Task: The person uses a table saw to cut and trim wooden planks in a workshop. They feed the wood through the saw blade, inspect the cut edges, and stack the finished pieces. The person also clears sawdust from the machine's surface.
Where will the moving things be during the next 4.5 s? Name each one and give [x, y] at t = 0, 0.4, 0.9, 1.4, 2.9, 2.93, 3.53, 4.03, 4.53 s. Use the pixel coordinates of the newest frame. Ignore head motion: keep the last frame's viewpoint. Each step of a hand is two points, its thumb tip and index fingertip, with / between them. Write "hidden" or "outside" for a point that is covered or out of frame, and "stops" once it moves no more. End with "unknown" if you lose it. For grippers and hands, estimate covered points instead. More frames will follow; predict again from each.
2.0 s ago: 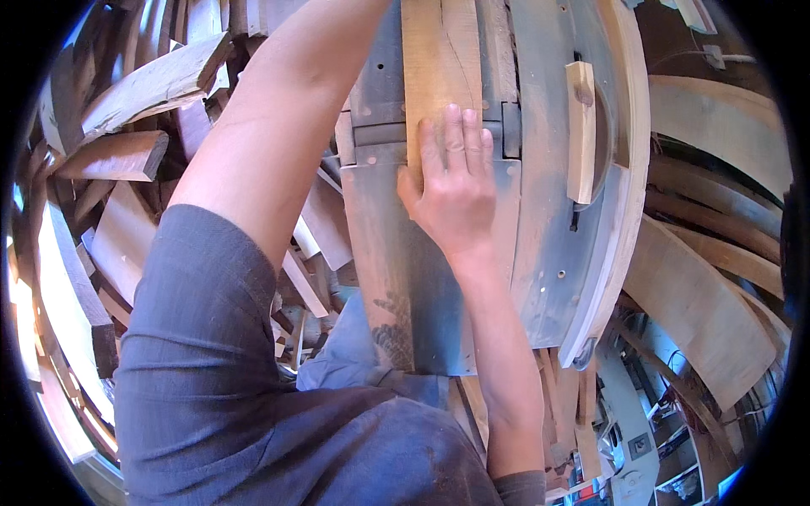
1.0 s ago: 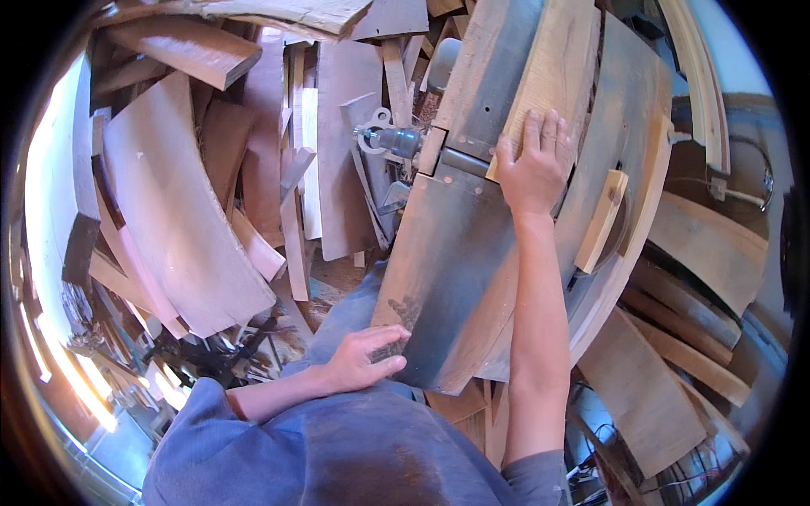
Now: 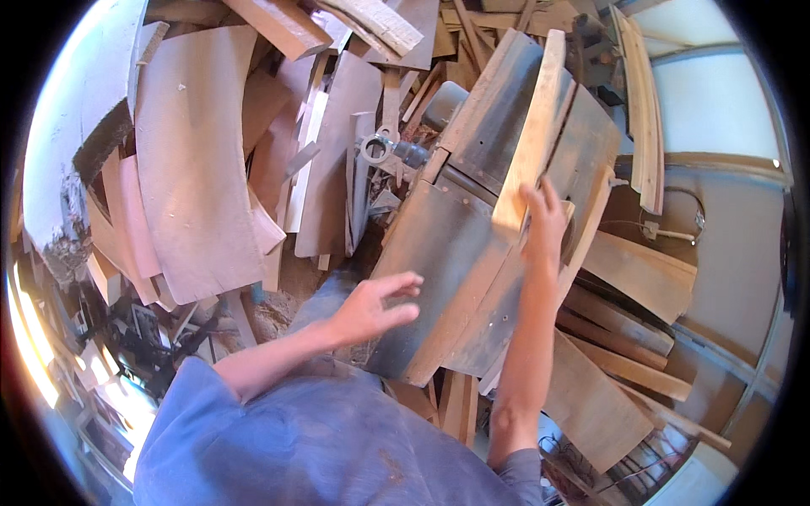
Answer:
long pale wooden plank: [534, 129] [477, 287] [456, 329] [513, 391] [401, 330] [402, 324] [433, 269] [475, 203] [485, 187]
left hand: [415, 311]/[417, 284] [467, 224]/[480, 232] [466, 281]/[469, 285] [575, 346]/[582, 337] [425, 310]/[433, 282] [430, 303]/[436, 274] [479, 231]/[480, 200] [515, 173]/[515, 146] [523, 157]/[523, 133]
right hand: [529, 187]/[539, 177] [470, 403]/[448, 370] [433, 440]/[420, 415] [395, 458]/[430, 435] [350, 407]/[381, 392] [349, 404]/[380, 389] [361, 359]/[406, 338] [392, 302]/[443, 277] [403, 282]/[456, 258]

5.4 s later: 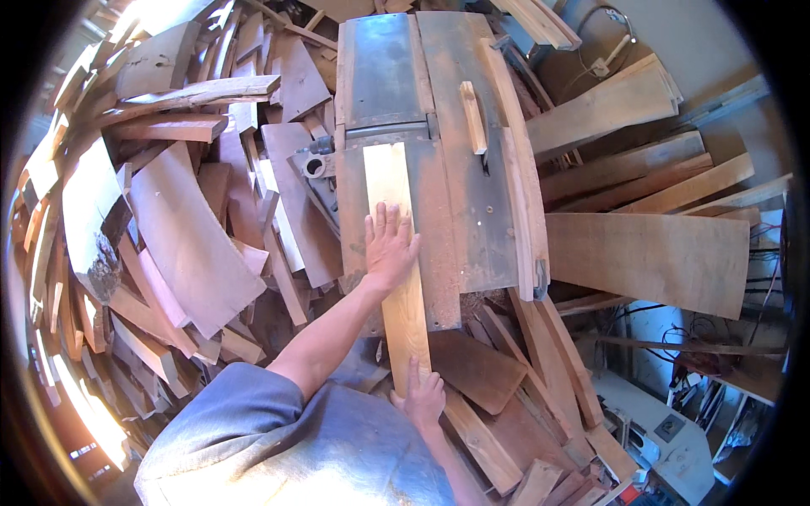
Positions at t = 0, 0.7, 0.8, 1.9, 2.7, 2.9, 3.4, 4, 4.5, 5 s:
long pale wooden plank: [399, 268] [393, 211] [391, 196] [392, 116] [389, 92] [391, 81] [387, 65] [378, 59] [385, 211] [461, 297]
left hand: [417, 238]/[404, 216] [411, 172]/[399, 153] [410, 157]/[397, 139] [409, 74]/[399, 61] [404, 46]/[396, 38] [406, 40]/[397, 33] [385, 39]/[380, 28] [336, 195]/[336, 187] [375, 169]/[398, 180] [471, 277]/[467, 271]
right hand: [395, 394]/[414, 357] [386, 340]/[409, 293] [385, 325]/[408, 277] [381, 206]/[402, 165] [377, 162]/[397, 125] [377, 150]/[397, 113] [375, 123]/[396, 88] [369, 114]/[397, 88] [400, 345]/[428, 300] [437, 431]/[470, 401]

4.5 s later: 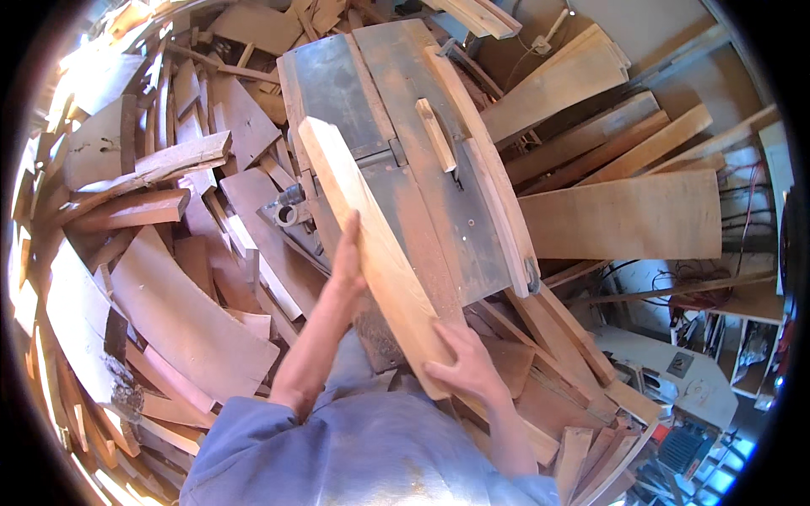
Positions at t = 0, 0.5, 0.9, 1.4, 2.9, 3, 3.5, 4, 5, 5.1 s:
long pale wooden plank: [376, 253] [465, 310] [458, 272] [405, 274] [373, 257] [370, 247] [367, 223] [356, 182] [345, 119] [345, 116]
small wooden block: [435, 134] [435, 134] [425, 106] [390, 51] stops
left hand: [355, 213]/[377, 215] [469, 290]/[462, 283] [451, 239]/[454, 242] [395, 265]/[405, 261] [371, 187]/[350, 169] [369, 184]/[349, 166] [363, 154]/[344, 138] [355, 116]/[338, 101] [343, 54]/[329, 46] [343, 50]/[329, 42]
right hand: [426, 372]/[438, 324] [476, 431]/[495, 396] [461, 391]/[485, 359] [459, 396]/[475, 359] [405, 381]/[412, 344] [402, 376]/[409, 342] [391, 351]/[394, 327] [376, 306]/[380, 280] [356, 203]/[357, 179] [355, 195]/[356, 173]

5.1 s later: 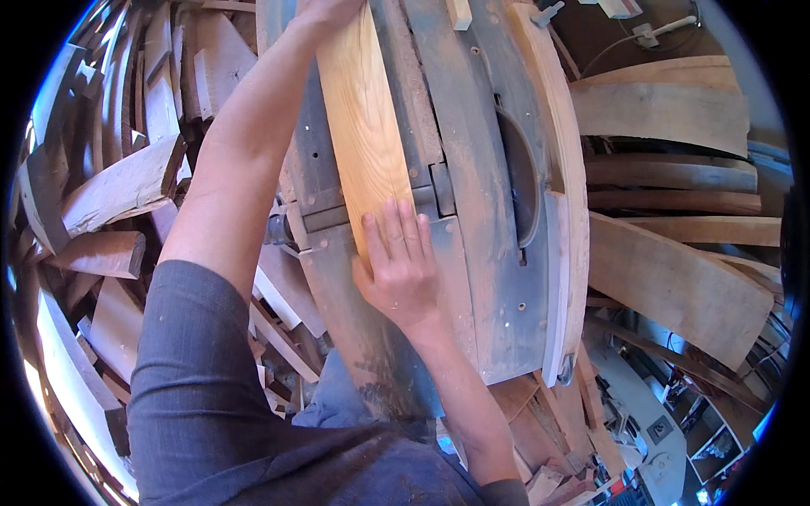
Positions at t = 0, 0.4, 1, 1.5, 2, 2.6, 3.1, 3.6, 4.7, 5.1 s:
long pale wooden plank: [361, 104] [371, 80] [331, 33] [330, 23] [389, 308] [457, 376] [424, 357] [414, 328] [363, 179] [348, 103]
left hand: outside outside [322, 322]/[293, 275] [330, 380]/[315, 335] [375, 258]/[393, 247] [451, 373]/[452, 353] [442, 345]/[410, 328] [436, 312]/[402, 295] [373, 408]/[349, 387] [363, 402]/[340, 383]
right hand: [369, 253]/[372, 218] [359, 216]/[367, 172] [353, 151]/[359, 109] [348, 116]/[368, 66] [419, 423]/[450, 394] [471, 455]/[488, 433] [446, 432]/[449, 424] [442, 421]/[446, 409] [412, 294]/[418, 251] [398, 212]/[402, 159]

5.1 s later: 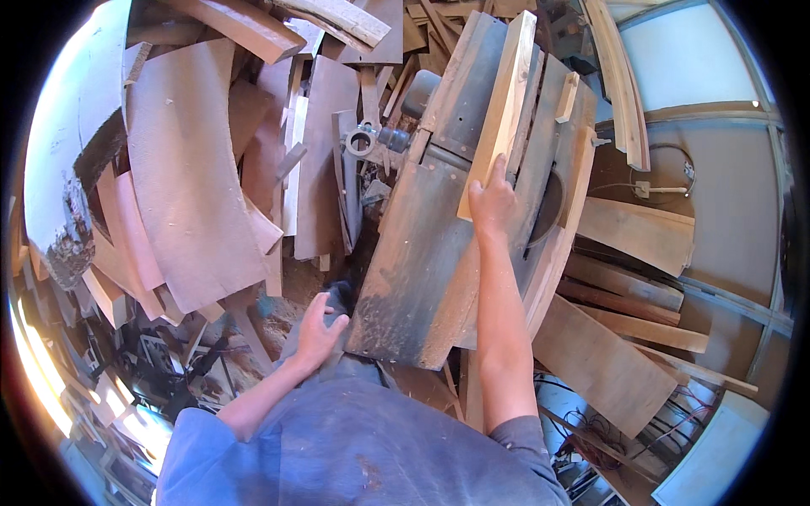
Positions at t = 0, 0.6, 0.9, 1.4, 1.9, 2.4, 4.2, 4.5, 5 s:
long pale wooden plank: [504, 111] [513, 73] [518, 87] [454, 266] [514, 377] [464, 305] [516, 78] [513, 95] [488, 242]
left hand: [345, 321]/[327, 295] [335, 315]/[318, 291] [360, 287]/[350, 266] [458, 204]/[475, 224] [522, 397]/[524, 364] [445, 321]/[467, 318] [308, 341]/[304, 326] [338, 320]/[337, 305] [448, 226]/[497, 243]
right hand: [480, 183]/[505, 157] [501, 129]/[521, 107] [501, 149]/[524, 123] [423, 388]/[457, 358] [525, 467]/[554, 480] [416, 411]/[450, 394] [501, 137]/[522, 111] [500, 160]/[526, 133] [519, 344]/[501, 278]

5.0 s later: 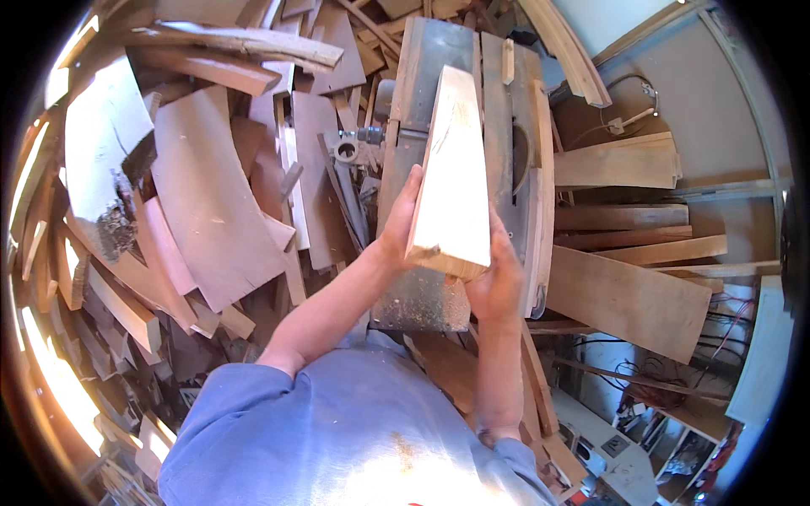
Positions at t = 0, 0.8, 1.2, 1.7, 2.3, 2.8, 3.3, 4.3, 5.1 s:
long pale wooden plank: [453, 167] [478, 144] [460, 176] [467, 239] [488, 342] [556, 327] [532, 294] [448, 226] [451, 148]
left hand: [420, 167]/[466, 173] [439, 126]/[491, 129] [435, 202]/[462, 208] [459, 223]/[470, 231] [455, 345]/[457, 323] [539, 335]/[555, 307] [513, 289]/[523, 304] [466, 209]/[447, 188] [461, 129]/[441, 112]
right hand: [504, 233]/[477, 197] [551, 190]/[506, 164] [476, 240]/[457, 231] [459, 353]/[468, 327] [517, 444]/[505, 407] [594, 414]/[576, 383] [475, 386]/[494, 375] [441, 315]/[455, 285] [438, 231]/[450, 197]

